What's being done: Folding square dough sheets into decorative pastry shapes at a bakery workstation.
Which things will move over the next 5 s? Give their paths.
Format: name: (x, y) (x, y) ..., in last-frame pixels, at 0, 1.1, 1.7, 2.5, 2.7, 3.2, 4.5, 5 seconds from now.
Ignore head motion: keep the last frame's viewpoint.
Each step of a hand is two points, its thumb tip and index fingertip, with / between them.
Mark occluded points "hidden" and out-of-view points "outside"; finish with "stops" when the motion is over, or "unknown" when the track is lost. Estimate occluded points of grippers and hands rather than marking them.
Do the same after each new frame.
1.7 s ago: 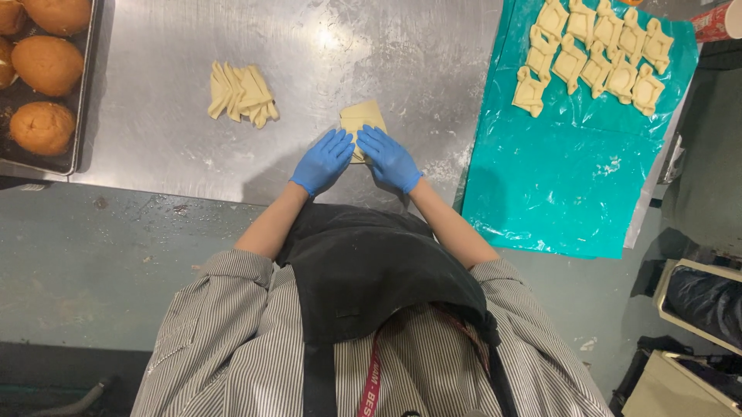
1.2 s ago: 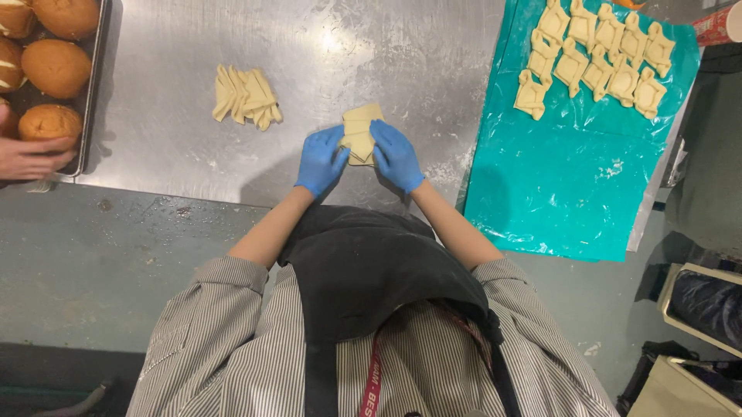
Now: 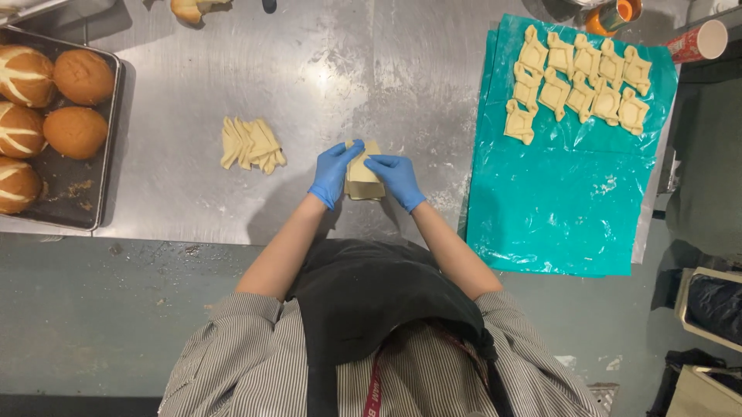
square dough sheet: (363, 169) outside hidden hidden hidden hidden hidden hidden
square dough sheet: (370, 147) (370, 147) (369, 143) (361, 178) (362, 180) (359, 173) (356, 171) (366, 162)
left hand: (360, 147)/(359, 136) (369, 152)/(359, 151) (362, 168)/(356, 154) (368, 192)/(370, 185) (358, 185)/(353, 178) (350, 168)/(344, 167) (350, 179)/(335, 158) (356, 167)/(356, 155)
right hand: (368, 163)/(368, 158) outside (391, 158)/(390, 144) (369, 187)/(367, 179) (363, 178)/(366, 172) (358, 164)/(367, 158) (364, 202)/(362, 179) (368, 168)/(367, 145)

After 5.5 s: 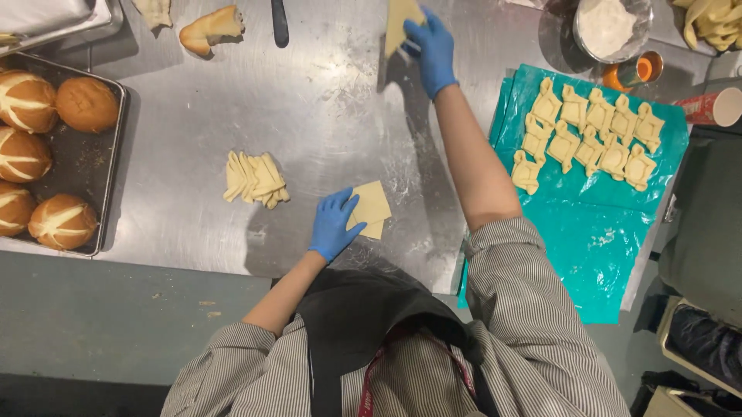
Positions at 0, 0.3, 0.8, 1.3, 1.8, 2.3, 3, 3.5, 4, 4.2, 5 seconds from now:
square dough sheet: (370, 203) (370, 203) (365, 198) (364, 203) (363, 201) (359, 203) (363, 206) (359, 197) (413, 39) hidden hidden
square dough sheet: (372, 228) (372, 228) (372, 228) (372, 228) (372, 228) (372, 228) (372, 228) (372, 228) (372, 228) (372, 228) (365, 205)
left hand: (364, 222)/(356, 194) (363, 198)/(349, 177) (366, 200)/(366, 185) (359, 210)/(355, 197) (360, 195)/(355, 179) (362, 232)/(365, 209) (355, 239)/(359, 208) (350, 208)/(344, 198) (365, 224)/(353, 190) (363, 219)/(346, 187) (361, 193)/(364, 188)
right hand: (409, 24)/(416, 10) (379, 84)/(381, 73) (374, 199)/(374, 189) (363, 215)/(367, 209) (366, 199)/(372, 195) (370, 201)/(377, 194) (359, 241)/(367, 210) (363, 203)/(368, 186) (424, 38)/(427, 26) outside (374, 195)/(374, 187)

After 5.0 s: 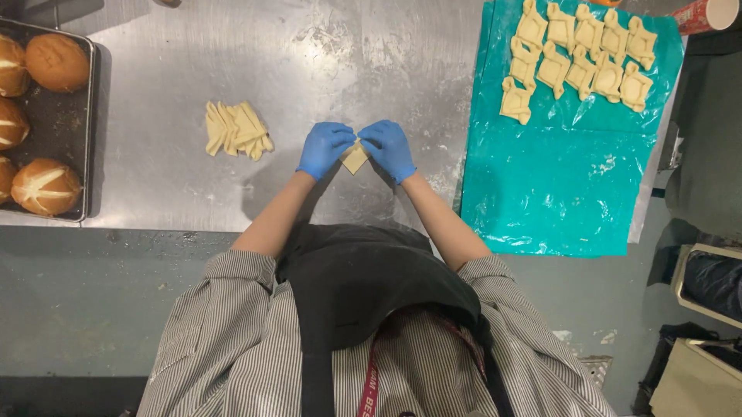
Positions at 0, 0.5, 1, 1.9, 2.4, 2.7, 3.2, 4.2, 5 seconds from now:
square dough sheet: (355, 155) (350, 154) (351, 147) (353, 150) (368, 109) outside hidden hidden hidden
folded slit dough triangle: hidden hidden hidden hidden hidden hidden hidden (251, 114) (234, 113)
left hand: (349, 142)/(352, 136) (351, 175)/(352, 169) (354, 186)/(352, 164) (347, 169)/(345, 142) (322, 135)/(317, 144) (322, 135)/(317, 144) (323, 135)/(317, 143) (255, 109)/(238, 77) (229, 99)/(237, 97)
right hand: (363, 141)/(362, 132) (359, 174)/(355, 166) (365, 169)/(354, 152) (358, 165)/(358, 141) (365, 113)/(369, 97) outside (342, 109)/(337, 98) (355, 161)/(353, 154) (373, 167)/(367, 160)

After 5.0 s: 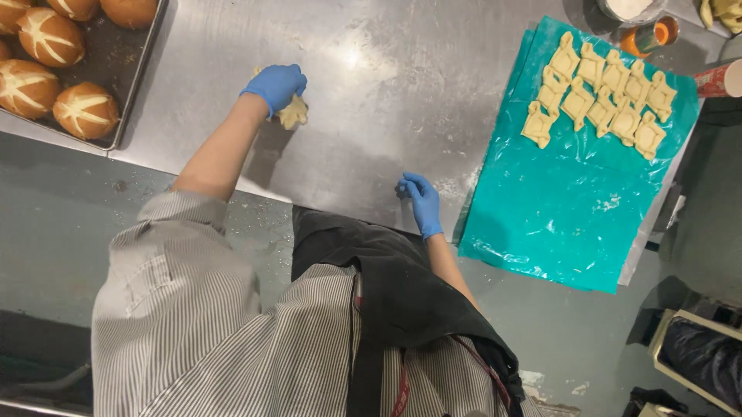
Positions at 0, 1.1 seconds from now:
folded slit dough triangle: (291, 107) (376, 163)
left hand: (290, 93)/(298, 93) (370, 166)/(369, 158)
right hand: (409, 183)/(404, 175) (375, 167)/(377, 159)

